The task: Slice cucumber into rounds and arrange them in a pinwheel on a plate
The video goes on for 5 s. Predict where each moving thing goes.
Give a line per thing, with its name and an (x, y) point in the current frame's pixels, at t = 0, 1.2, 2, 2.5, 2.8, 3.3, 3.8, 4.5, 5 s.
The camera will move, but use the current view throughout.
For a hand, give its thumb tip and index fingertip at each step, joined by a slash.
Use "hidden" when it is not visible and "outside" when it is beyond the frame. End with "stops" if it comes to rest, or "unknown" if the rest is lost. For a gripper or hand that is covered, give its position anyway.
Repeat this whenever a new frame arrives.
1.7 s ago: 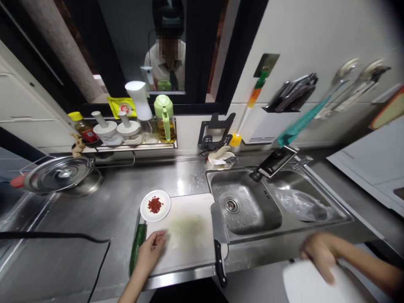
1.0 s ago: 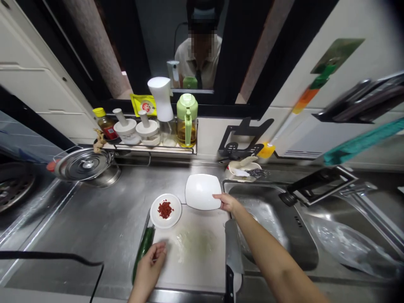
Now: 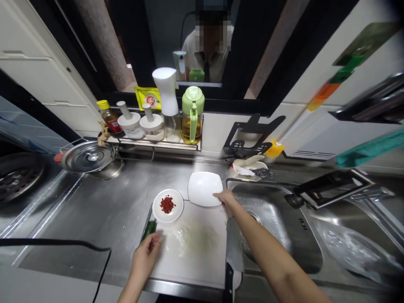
dark green cucumber: (146, 237) (164, 251) (194, 248) (195, 248) (201, 247) stops
black-handled kitchen knife: (232, 258) (231, 249) (216, 253) (211, 245) (208, 240) (206, 242) (208, 260) stops
left hand: (160, 239)/(160, 235) (168, 254)/(166, 240) (193, 253)/(196, 238) (195, 254)/(197, 238) (201, 251)/(205, 241) (200, 248)/(204, 240) stops
right hand: (213, 195)/(218, 191) (226, 273)/(225, 259) (226, 289)/(220, 263) (224, 278)/(217, 261) (223, 264)/(219, 263) (231, 272)/(218, 254) (242, 292)/(221, 266) (240, 289)/(222, 266) (237, 280)/(221, 263)

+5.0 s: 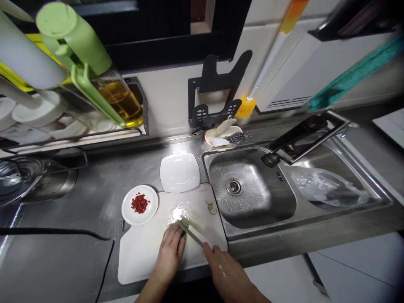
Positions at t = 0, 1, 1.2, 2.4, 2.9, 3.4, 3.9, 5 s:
black-handled kitchen knife: (194, 237) (187, 226) (185, 223) (196, 239) (196, 239) (193, 236) (189, 227) (191, 226)
right hand: (220, 259)/(205, 245) (209, 247)/(198, 238) (204, 241)/(195, 235) (224, 265)/(207, 249) (223, 263)/(207, 248) (216, 256)/(204, 244) (209, 248)/(199, 241) (215, 251)/(203, 238)

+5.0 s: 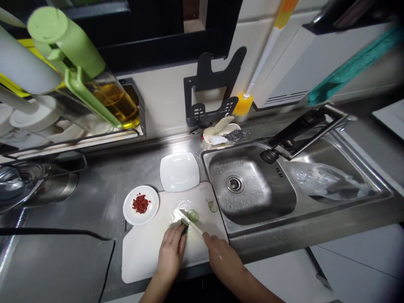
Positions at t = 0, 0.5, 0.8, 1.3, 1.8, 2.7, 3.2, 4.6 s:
black-handled kitchen knife: (193, 224) (197, 237) (197, 237) (195, 234) (192, 229) (185, 220) (191, 224) (192, 233)
right hand: (216, 248)/(204, 235) (221, 260)/(208, 246) (222, 258)/(209, 245) (219, 254)/(206, 242) (213, 248)/(202, 239) (201, 236)/(195, 237) (214, 247)/(202, 237) (214, 251)/(203, 242)

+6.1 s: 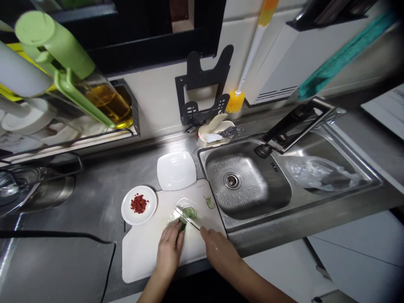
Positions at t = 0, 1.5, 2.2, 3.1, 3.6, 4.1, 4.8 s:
black-handled kitchen knife: (191, 221) (192, 231) (184, 219) (192, 227) (195, 235) (193, 233) (185, 222)
right hand: (212, 240)/(202, 231) (214, 249)/(202, 238) (202, 234)/(195, 234) (215, 249)/(204, 238) (220, 256)/(207, 244) (216, 251)/(204, 240) (205, 238)/(196, 234)

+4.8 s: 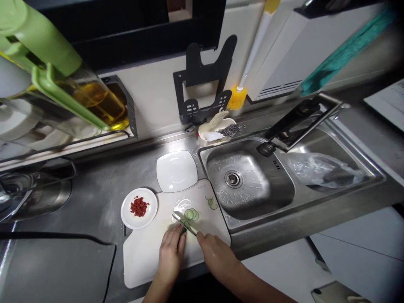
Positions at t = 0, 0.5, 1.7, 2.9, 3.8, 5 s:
black-handled kitchen knife: (187, 225) (184, 220) (199, 237) (193, 233) (184, 222) (198, 239)
right hand: (208, 242)/(199, 237) (204, 237)/(195, 234) (223, 261)/(210, 247) (215, 251)/(204, 243) (203, 237)/(196, 238) (223, 262)/(210, 249)

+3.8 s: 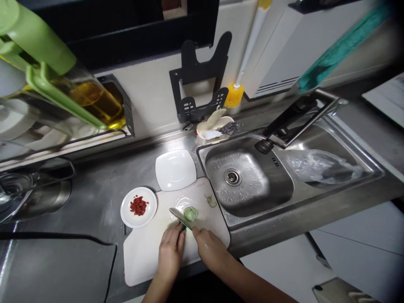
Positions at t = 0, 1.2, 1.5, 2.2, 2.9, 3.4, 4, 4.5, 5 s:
dark green cucumber: (182, 227) (182, 233) (183, 232) (180, 249) (193, 279) (193, 279) (182, 258) (176, 254) (176, 245)
black-handled kitchen knife: (184, 220) (197, 236) (197, 236) (201, 225) (207, 231) (215, 234) (206, 234) (194, 232) (194, 236)
thin cucumber slices: (191, 213) (191, 213) (191, 213) (196, 220) (196, 213) (192, 212) stops
left hand: (182, 233)/(184, 224) (182, 235)/(183, 225) (182, 234)/(183, 225) (184, 239)/(185, 234) (197, 214)/(192, 216) (189, 235)/(186, 234) (184, 242)/(182, 231) (181, 237)/(182, 228) (181, 237)/(182, 228)
right hand: (202, 234)/(195, 235) (222, 258)/(209, 246) (222, 257)/(209, 246) (220, 235)/(210, 227) (223, 242)/(214, 234) (241, 255)/(227, 247) (232, 253)/(219, 246) (217, 253)/(205, 245) (221, 253)/(206, 245)

